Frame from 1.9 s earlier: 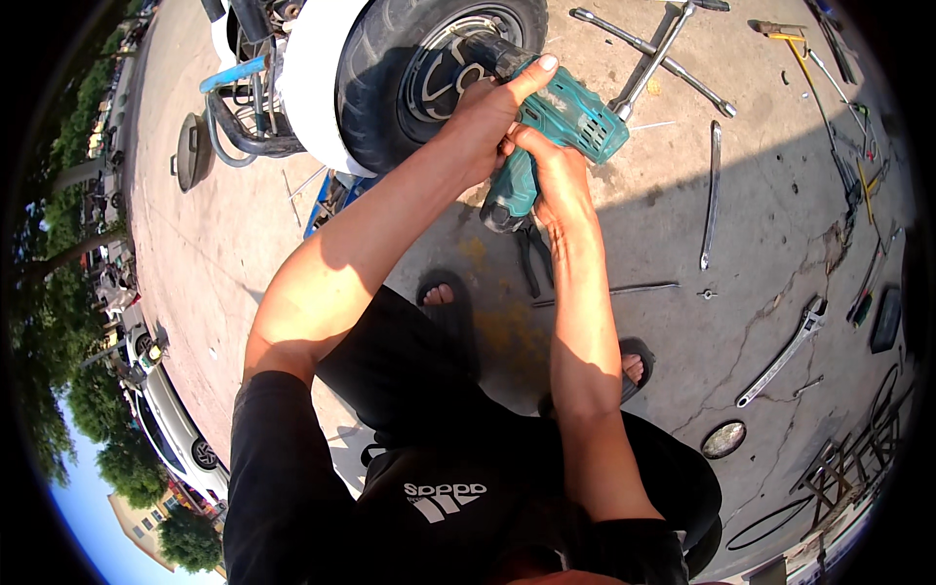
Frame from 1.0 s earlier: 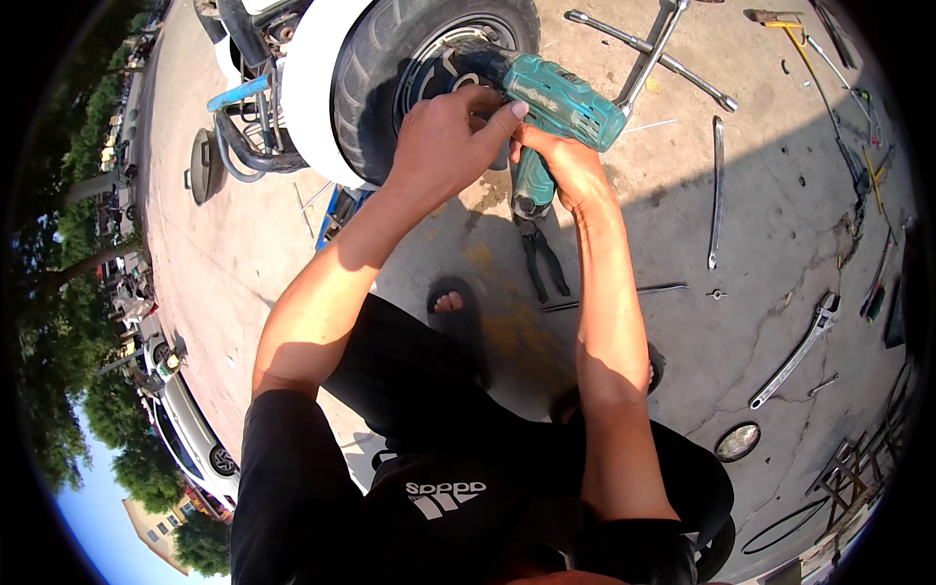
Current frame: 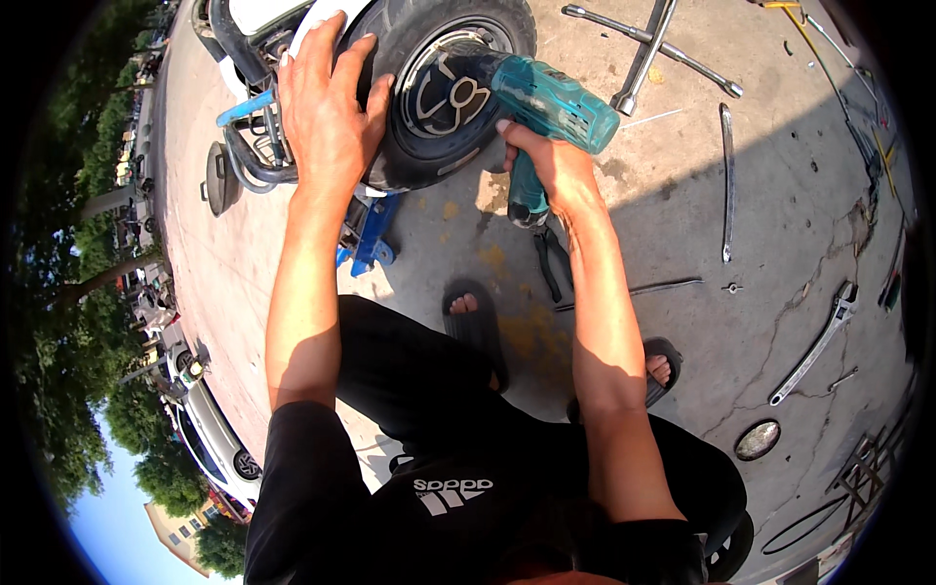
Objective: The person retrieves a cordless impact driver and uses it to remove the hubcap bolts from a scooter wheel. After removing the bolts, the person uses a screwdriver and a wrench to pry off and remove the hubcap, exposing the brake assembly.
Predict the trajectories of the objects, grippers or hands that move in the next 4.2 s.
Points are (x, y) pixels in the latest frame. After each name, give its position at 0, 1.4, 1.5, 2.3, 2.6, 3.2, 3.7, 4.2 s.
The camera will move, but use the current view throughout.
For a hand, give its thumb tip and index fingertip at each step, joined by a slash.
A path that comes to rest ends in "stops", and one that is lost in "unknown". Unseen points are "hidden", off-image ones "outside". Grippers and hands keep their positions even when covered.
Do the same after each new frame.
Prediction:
teal cordless drill driver: (544, 108) (548, 106) (550, 106) (712, 190) (749, 235) (732, 216) (558, 160) (524, 148)
left hand: (384, 74)/(371, 35) (449, 48)/(439, 39) (449, 48)/(438, 40) (551, 152)/(555, 139) (607, 171)/(603, 160) (537, 236)/(515, 233) (482, 153)/(477, 152) (453, 105)/(470, 118)
right hand: (499, 126)/(506, 128) (506, 126)/(502, 117) (507, 127)/(503, 117) (685, 192)/(672, 182) (731, 224)/(722, 213) (711, 203)/(700, 192) (522, 186)/(516, 170) (486, 174)/(482, 163)

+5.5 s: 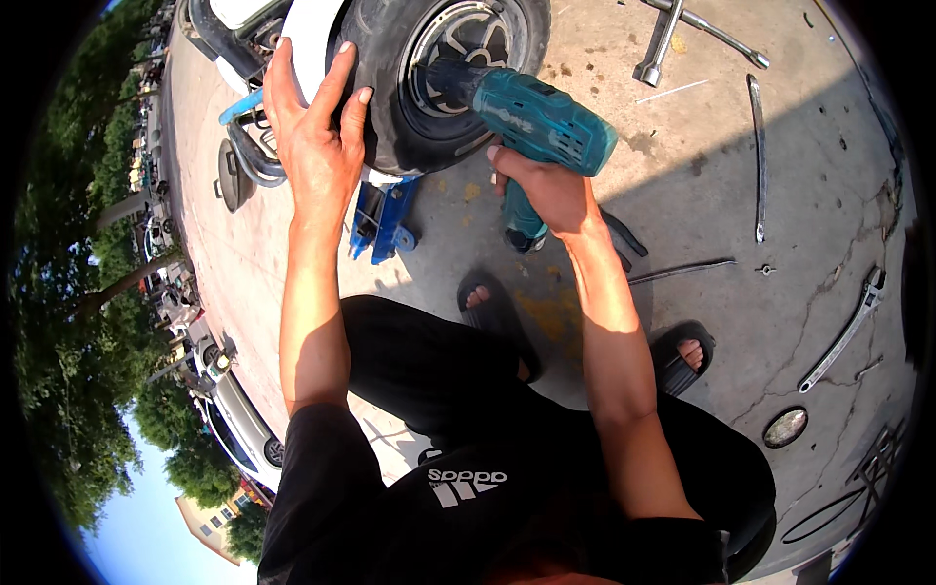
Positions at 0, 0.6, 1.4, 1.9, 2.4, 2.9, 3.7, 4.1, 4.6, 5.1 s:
teal cordless drill driver: (535, 123) (536, 116) (532, 112) (532, 112) (582, 116) (744, 210) (679, 139) (571, 137) (554, 112) (540, 111)
left hand: (365, 88)/(356, 46) (380, 82)/(357, 35) (409, 71)/(419, 53) (415, 66)/(418, 55) (435, 68)/(438, 61) (626, 126)/(628, 119) (415, 145)/(378, 104) (374, 121)/(375, 67) (476, 118)/(471, 98) (490, 104)/(495, 107)
right hand: (494, 149)/(492, 136) (497, 147)/(497, 137) (494, 143)/(494, 137) (492, 142)/(490, 134) (548, 152)/(543, 148) (722, 218)/(714, 211) (655, 156)/(642, 145) (542, 171)/(531, 157) (516, 139)/(510, 128) (501, 140)/(499, 136)

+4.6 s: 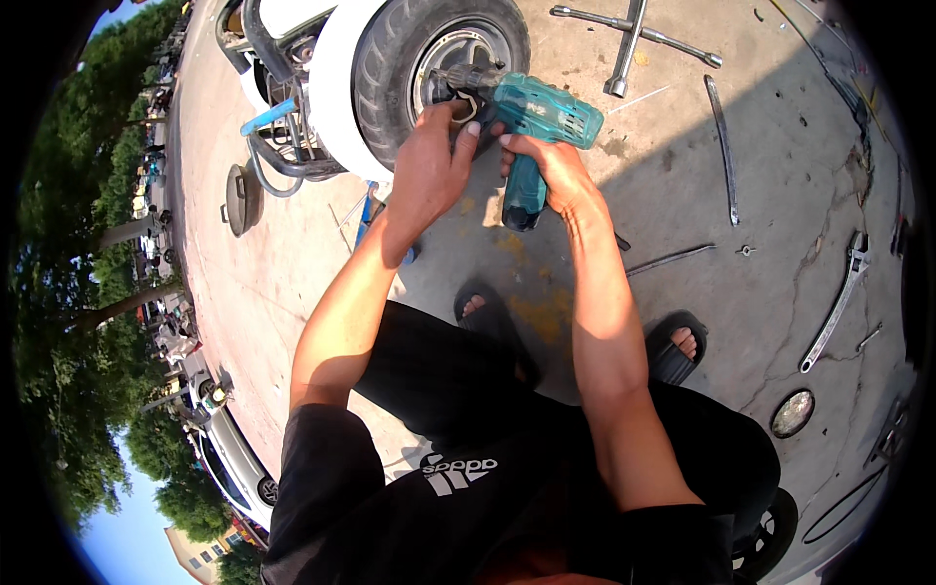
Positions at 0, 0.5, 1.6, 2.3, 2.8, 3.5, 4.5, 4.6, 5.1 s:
teal cordless drill driver: (537, 116) (526, 117) (522, 110) (521, 109) (524, 109) (529, 107) (737, 171) (759, 179) (705, 163)
left hand: (473, 118)/(469, 104) (484, 109)/(489, 115) (383, 101)/(380, 63) (385, 97)/(378, 59) (386, 97)/(378, 59) (387, 96)/(378, 60) (554, 126)/(552, 121) (580, 134)/(577, 128) (560, 164)/(557, 155)
right hand: (507, 138)/(501, 131) (494, 141)/(492, 140) (497, 132)/(500, 127) (496, 134)/(501, 133) (498, 135)/(501, 132) (498, 137)/(503, 131) (707, 179)/(700, 167) (732, 175)/(725, 167) (672, 169)/(665, 160)

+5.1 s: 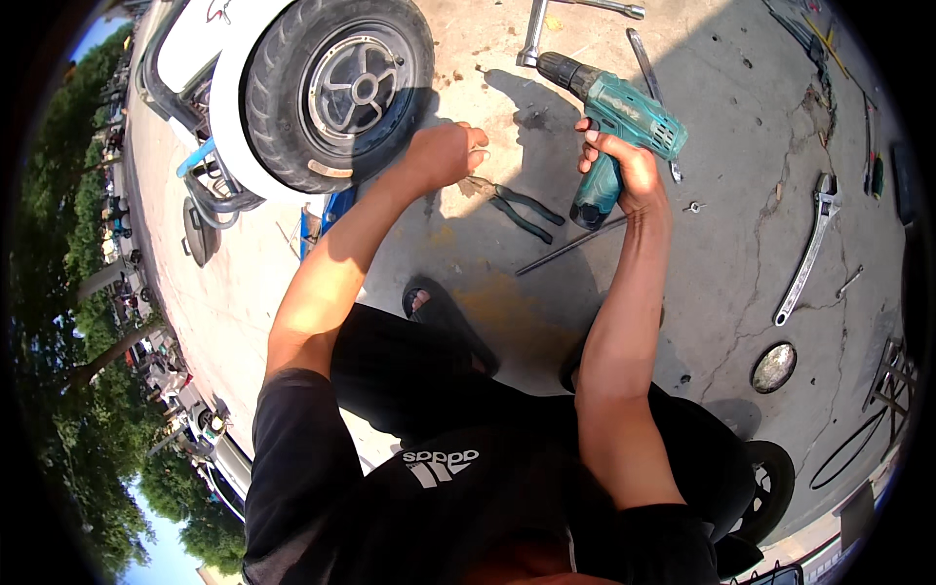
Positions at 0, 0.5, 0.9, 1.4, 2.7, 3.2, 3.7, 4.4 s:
teal cordless drill driver: (623, 121) (421, 144) (432, 143) (429, 141) (415, 153) (418, 151) (420, 150) (435, 147)
left hand: (472, 149)/(469, 141) (284, 158)/(267, 140) (270, 141)/(257, 111) (270, 139)/(255, 110) (282, 145)/(257, 112) (285, 148)/(255, 110) (284, 147)/(254, 110) (292, 144)/(269, 106)
right hand: (585, 134)/(578, 125) (400, 179)/(395, 169) (405, 178)/(400, 168) (400, 175)/(397, 164) (395, 174)/(397, 160) (395, 175)/(396, 167) (397, 177)/(399, 174) (410, 178)/(408, 169)

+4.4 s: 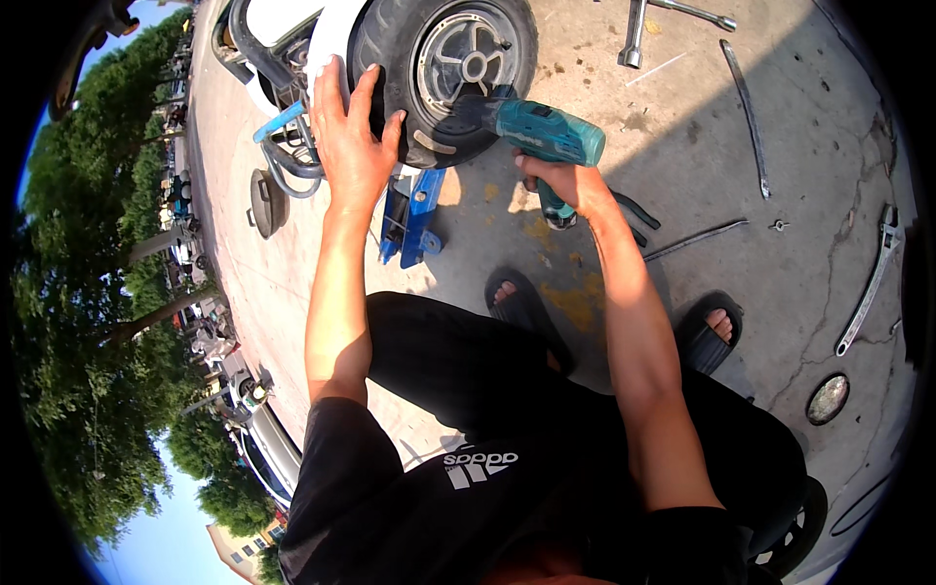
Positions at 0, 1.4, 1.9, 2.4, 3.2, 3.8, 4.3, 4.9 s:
teal cordless drill driver: (546, 135) (750, 169) (692, 119) (642, 119) (544, 111) (533, 105) stops
left hand: (399, 111)/(380, 68) (610, 125)/(603, 118) (486, 130)/(467, 85) (409, 72)/(405, 26) (377, 111)/(359, 77) (377, 111)/(361, 71) stops
right hand: (518, 162)/(516, 153) (725, 175)/(715, 168) (665, 130)/(653, 125) (618, 136)/(609, 131) (516, 140)/(507, 122) (502, 134)/(495, 118) (505, 126)/(505, 99) (502, 129)/(502, 105)

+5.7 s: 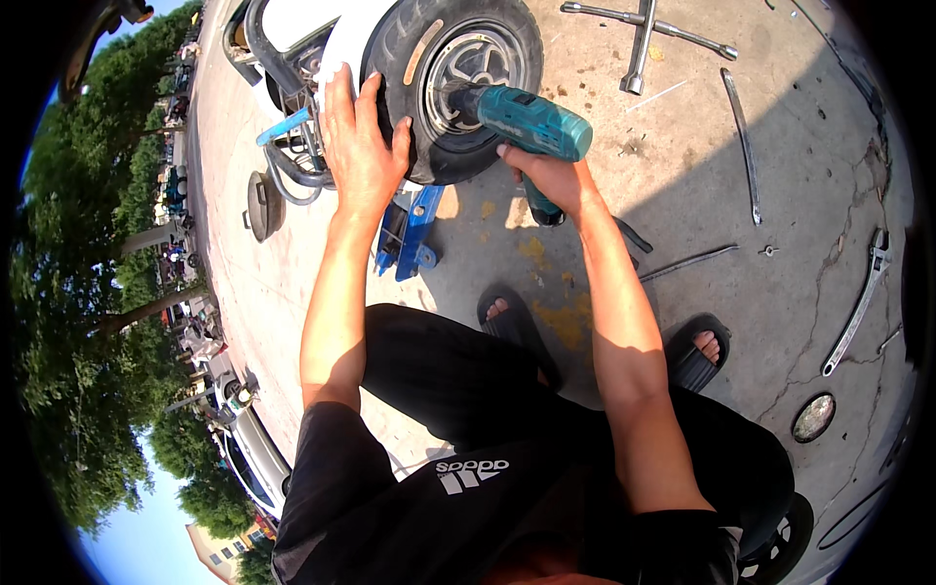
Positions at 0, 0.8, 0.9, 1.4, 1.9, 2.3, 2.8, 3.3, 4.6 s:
teal cordless drill driver: (531, 124) (530, 123) (531, 123) (567, 133) (760, 155) (766, 192) (616, 150) (539, 162) (532, 163)
left hand: (403, 119)/(380, 76) (417, 113)/(408, 91) (419, 113)/(410, 90) (433, 118)/(435, 105) (594, 169)/(585, 166) (601, 144)/(601, 144) (391, 118)/(369, 80) stops
right hand: (501, 150)/(505, 147) (499, 152)/(501, 144) (503, 152)/(503, 143) (541, 163)/(534, 152) (735, 141)/(723, 131) (742, 176)/(731, 164) (587, 174)/(581, 159) (508, 188)/(501, 171) (504, 188)/(497, 171)

